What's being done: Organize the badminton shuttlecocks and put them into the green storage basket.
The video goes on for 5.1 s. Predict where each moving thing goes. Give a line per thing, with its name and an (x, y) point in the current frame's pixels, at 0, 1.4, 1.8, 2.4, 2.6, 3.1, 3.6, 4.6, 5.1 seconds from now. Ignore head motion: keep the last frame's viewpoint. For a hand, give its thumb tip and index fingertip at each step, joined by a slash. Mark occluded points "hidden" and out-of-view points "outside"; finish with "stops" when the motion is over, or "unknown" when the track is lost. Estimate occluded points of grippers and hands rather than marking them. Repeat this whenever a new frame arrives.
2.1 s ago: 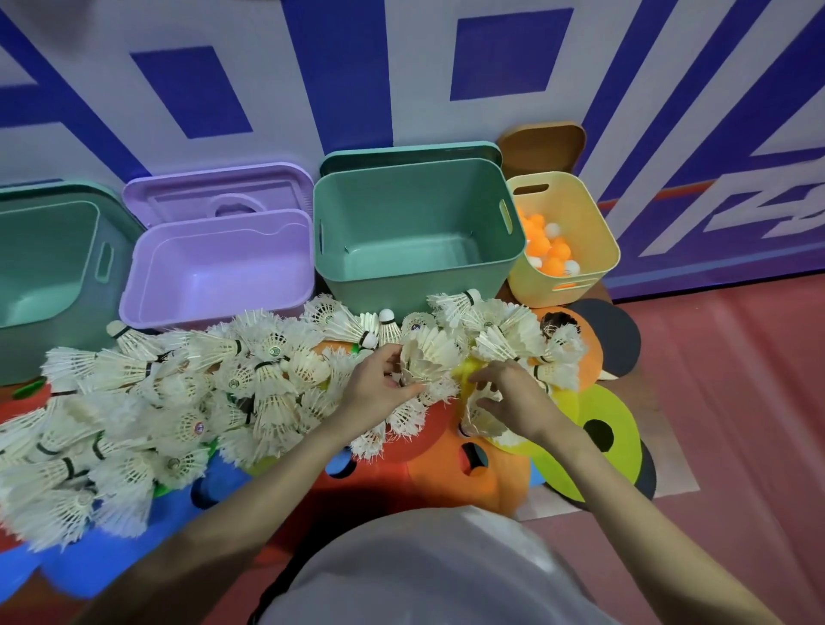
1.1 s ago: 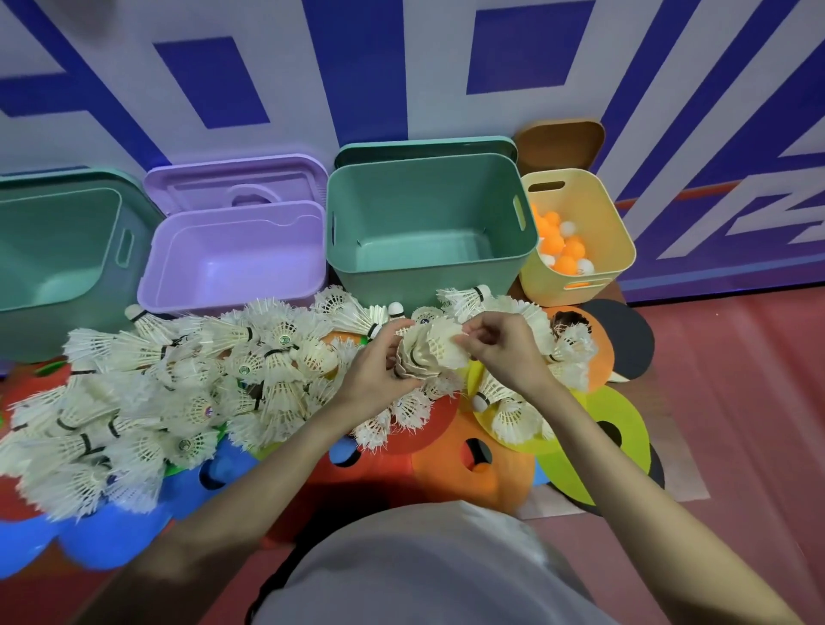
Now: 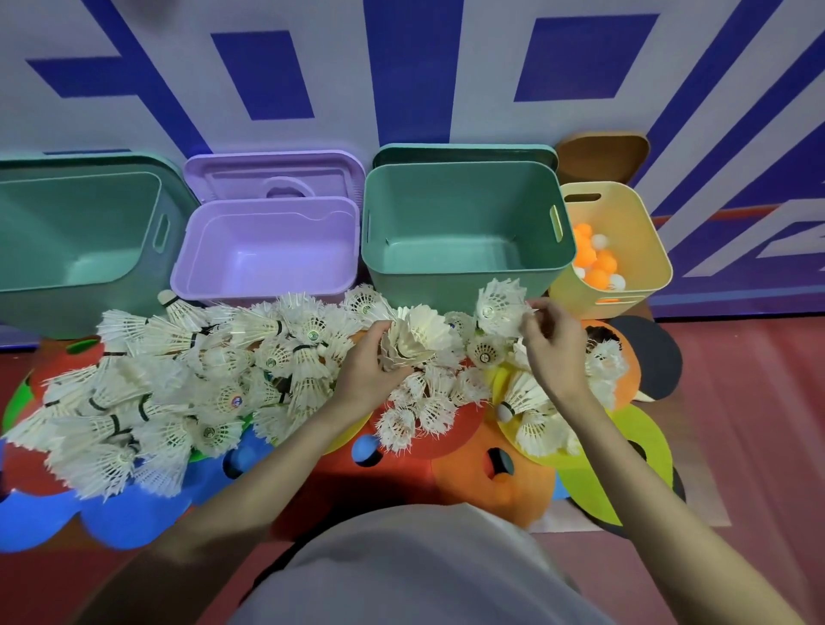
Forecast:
stack of white shuttlecocks: (412, 338) (435, 347) (435, 345) (426, 283) (441, 246) (452, 222) (443, 259) stops
white shuttlecock: hidden (535, 356) (522, 346) (499, 246) (478, 225) hidden hidden hidden hidden
left hand: (417, 368)/(397, 329) (431, 388)/(425, 349) (431, 387)/(423, 348) (419, 320)/(400, 272) (419, 285)/(411, 237) (427, 251)/(430, 218) (417, 279)/(421, 254) (434, 247)/(440, 233) (439, 355)/(441, 310)
right hand: (530, 314)/(522, 307) (546, 389)/(556, 371) (538, 360)/(527, 333) (499, 262)/(504, 269) (494, 238)/(485, 259) (487, 206)/(499, 229) (483, 241)/(487, 251) (473, 245)/(473, 232) (532, 357)/(528, 344)

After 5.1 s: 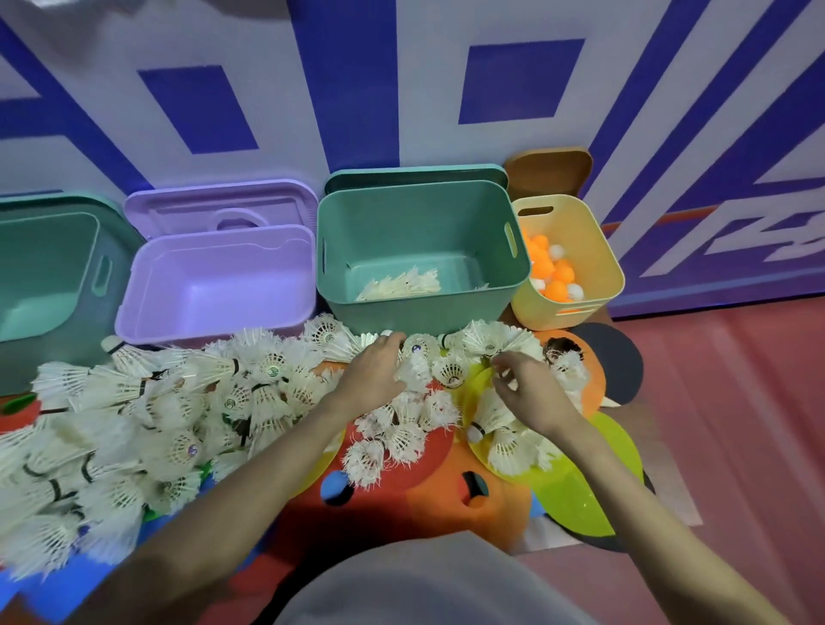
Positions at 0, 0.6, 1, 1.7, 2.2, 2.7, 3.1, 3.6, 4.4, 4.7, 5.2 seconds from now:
stack of white shuttlecocks: hidden (416, 360) (424, 379) (460, 386) (443, 398) (465, 403) (468, 386) (469, 386) (453, 336) (453, 264) (478, 223)
white shuttlecock: (489, 415) (480, 418) (479, 347) hidden hidden hidden hidden hidden hidden hidden hidden
white shuttlecock: (511, 452) (511, 452) (511, 452) (511, 452) (504, 438) (504, 403) hidden hidden hidden hidden hidden
white shuttlecock: hidden hidden hidden hidden hidden hidden (529, 424) (521, 415) (482, 325) hidden hidden
left hand: (404, 381)/(404, 335) (423, 381)/(405, 336) (433, 400)/(420, 358) (463, 416)/(448, 374) (447, 426)/(432, 382) (470, 428)/(460, 380) (464, 421)/(453, 380) (466, 419)/(457, 380) (441, 369)/(424, 321) (441, 300)/(428, 255) (464, 258)/(460, 223)
right hand: (497, 376)/(492, 363) (496, 407)/(492, 384) (497, 363)/(494, 363) (523, 434)/(510, 412) (520, 411)/(515, 415) (523, 385)/(518, 386) (560, 372)/(549, 370) (533, 408)/(547, 421) (499, 320)/(495, 327) (517, 242)/(510, 235) (503, 224)/(498, 226)

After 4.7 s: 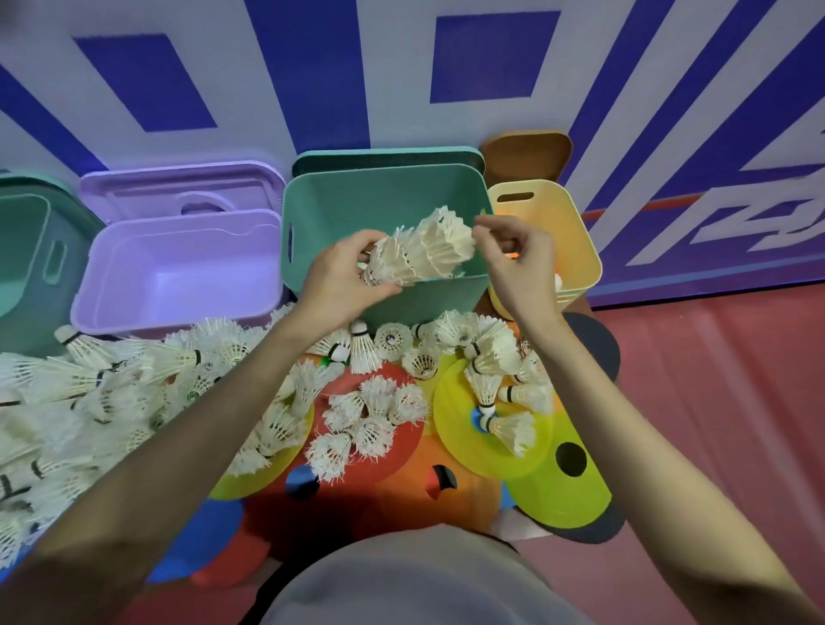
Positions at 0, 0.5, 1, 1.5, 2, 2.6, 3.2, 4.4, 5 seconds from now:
stack of white shuttlecocks: (416, 251) (448, 209) (445, 231) (431, 253) (430, 265) stops
stack of white shuttlecocks: hidden hidden hidden hidden hidden hidden (504, 349) (462, 366) (449, 384)
white shuttlecock: hidden (540, 363) (540, 363) (540, 363) (540, 363) (540, 363) (540, 363) (483, 358) hidden
left hand: (404, 289)/(392, 242) (435, 245)/(432, 208) (436, 261)/(437, 242) (417, 272)/(415, 245) (417, 276)/(416, 254) (408, 256)/(416, 243) (506, 371)/(500, 322) (479, 391)/(457, 327) (457, 408)/(444, 357)
right hand: (481, 228)/(474, 221) (473, 209)/(468, 212) (464, 229)/(461, 227) (462, 238)/(452, 235) (451, 242)/(450, 246) (460, 257)/(457, 238) (531, 373)/(550, 336) (480, 380)/(486, 365) (520, 410)/(535, 418)

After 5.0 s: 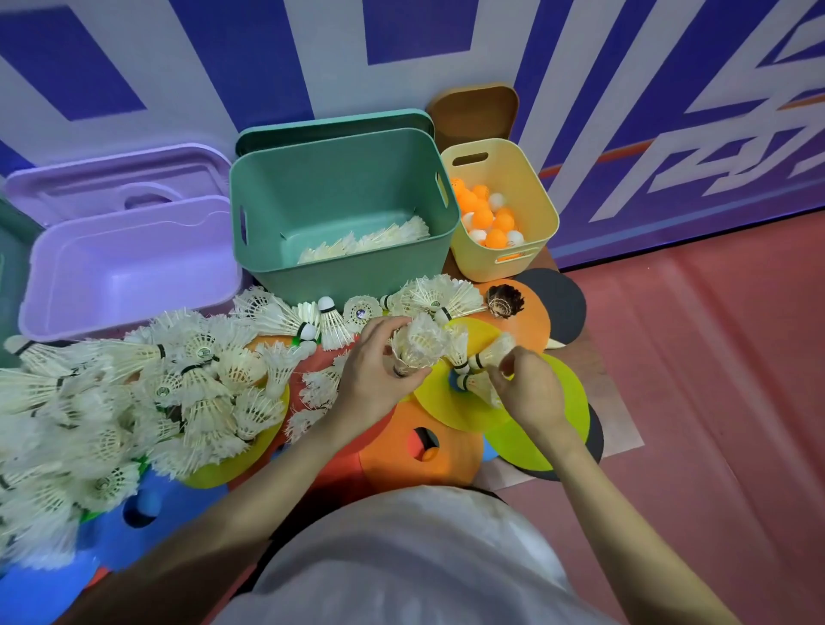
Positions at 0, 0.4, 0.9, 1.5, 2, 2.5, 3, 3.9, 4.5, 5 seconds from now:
stack of white shuttlecocks: (418, 345) (416, 353) (409, 349) (426, 339) (425, 331) (421, 324) (406, 318) (369, 268) (345, 177) (347, 211)
white shuttlecock: (481, 385) (474, 388) (447, 314) hidden hidden hidden hidden hidden hidden hidden
white shuttlecock: (492, 353) (492, 353) (492, 355) (491, 358) (492, 342) (444, 305) hidden hidden hidden hidden
white shuttlecock: (456, 348) (456, 348) (456, 348) (456, 348) (456, 348) (456, 348) (456, 348) (408, 237) hidden hidden
left hand: (428, 367)/(410, 320) (424, 376)/(409, 331) (420, 367)/(404, 322) (429, 363)/(413, 318) (431, 353)/(413, 310) (428, 349)/(410, 307) (406, 349)/(386, 309) (357, 314)/(334, 267) (322, 208)/(316, 171) (313, 231)/(317, 210)
right hand: (491, 364)/(507, 370) (492, 386)/(498, 379) (469, 326)/(468, 316) (495, 343)/(506, 322) (507, 341)/(511, 325) (456, 318)/(456, 289) (469, 321)/(463, 300) (426, 244)/(425, 246) (384, 169)/(378, 137) (379, 198)/(369, 183)

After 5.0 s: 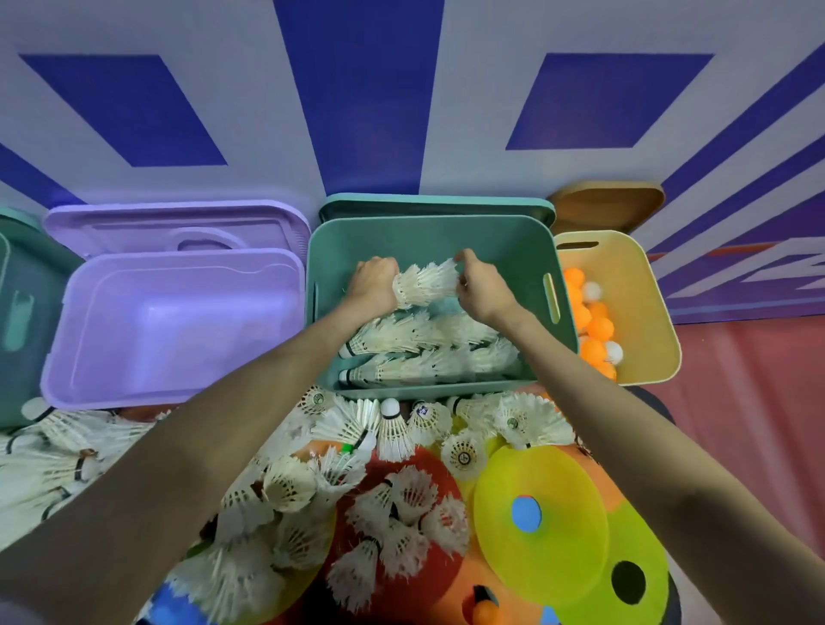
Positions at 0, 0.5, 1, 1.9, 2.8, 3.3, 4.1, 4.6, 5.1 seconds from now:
stack of white shuttlecocks: (424, 283) (418, 292) (398, 300) stops
stack of white shuttlecocks: hidden hidden hidden hidden (416, 466) (459, 497) (468, 474) (450, 456) (515, 485)
white shuttlecock: hidden hidden (464, 471) (458, 468) (494, 508) hidden hidden hidden hidden
white shuttlecock: hidden hidden hidden (549, 425) (549, 425) (549, 425) (546, 421) (583, 448) (550, 486)
left hand: (383, 303)/(391, 278) (371, 301)/(384, 291) (380, 370)/(389, 354) (347, 437)/(370, 427) (397, 477)/(400, 463) (467, 530)/(445, 501) (476, 524)/(452, 480) (459, 504)/(422, 454) (509, 515)/(481, 459)
right hand: (469, 285)/(459, 261) (453, 301)/(446, 271) (445, 360)/(431, 333) (475, 476)/(469, 481) (508, 508)/(506, 501) (491, 525)/(483, 516) (554, 447)/(555, 407) (608, 466)/(612, 453) (581, 512)/(574, 497)

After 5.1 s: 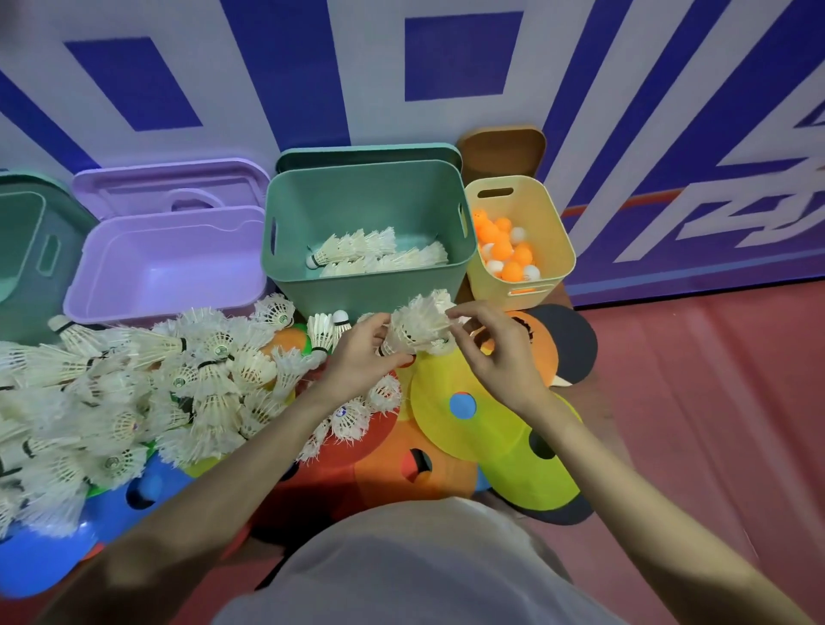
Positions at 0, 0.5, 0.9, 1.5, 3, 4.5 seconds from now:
stack of white shuttlecocks: (415, 326) (428, 316) (424, 309) (416, 261) (411, 220) (400, 236)
black shuttlecock: (512, 333) (510, 333) (511, 321) (470, 243) (427, 218) hidden
left hand: (418, 359)/(400, 327) (429, 351)/(409, 325) (416, 342)/(405, 313) (411, 285)/(405, 249) (397, 241)/(399, 226) (379, 246)/(378, 237)
right hand: (455, 325)/(450, 316) (513, 347)/(516, 337) (515, 340)/(523, 343) (473, 256)/(472, 258) (438, 215)/(432, 196) (428, 240)/(428, 240)

